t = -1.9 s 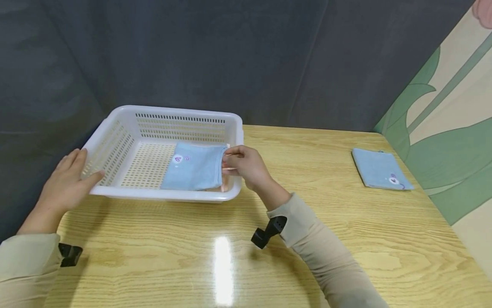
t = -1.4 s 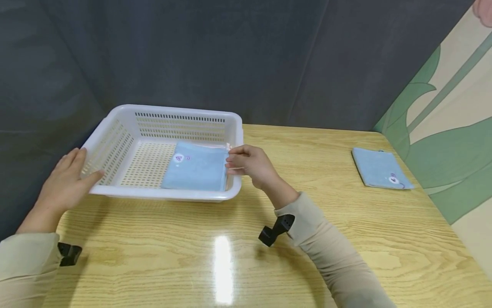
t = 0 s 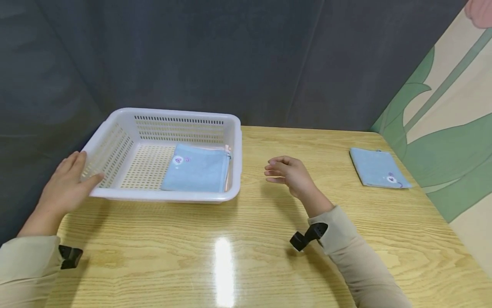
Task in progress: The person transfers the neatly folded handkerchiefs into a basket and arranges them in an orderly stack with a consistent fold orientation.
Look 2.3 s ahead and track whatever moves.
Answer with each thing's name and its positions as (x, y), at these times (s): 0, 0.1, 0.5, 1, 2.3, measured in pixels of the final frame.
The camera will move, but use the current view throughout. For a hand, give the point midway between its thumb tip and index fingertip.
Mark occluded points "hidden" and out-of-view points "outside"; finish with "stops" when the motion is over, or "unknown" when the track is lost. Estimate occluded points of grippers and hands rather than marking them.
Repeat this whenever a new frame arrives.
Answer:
right hand: (275, 162) (279, 163) (294, 168) (308, 170) (351, 180)

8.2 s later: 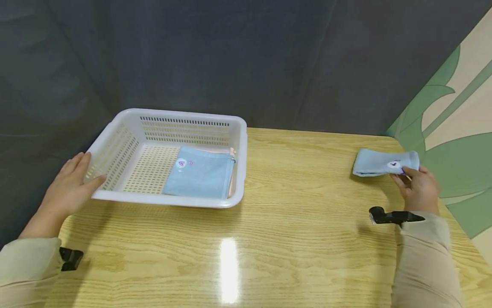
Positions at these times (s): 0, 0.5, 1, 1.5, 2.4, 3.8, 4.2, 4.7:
folded light blue handkerchief with purple heart patch: (384, 163) (380, 159) (369, 154) (357, 147) (317, 148) (255, 148) (239, 150) (219, 152)
right hand: (409, 162) (408, 154) (398, 149) (386, 142) (348, 142) (285, 139) (267, 141) (245, 140)

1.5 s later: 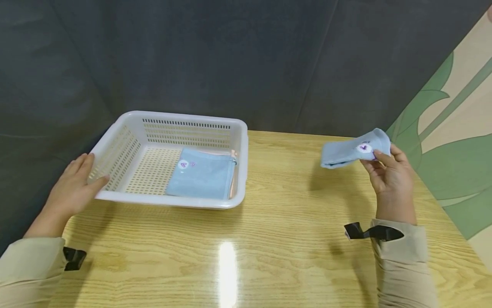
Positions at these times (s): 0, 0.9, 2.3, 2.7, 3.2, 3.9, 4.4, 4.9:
folded light blue handkerchief with purple heart patch: (356, 150) (316, 150) (255, 151) (240, 152) (220, 154) (201, 148) (194, 157) (197, 166)
right hand: (384, 145) (346, 145) (285, 142) (268, 144) (246, 143) (225, 136) (217, 147) (223, 164)

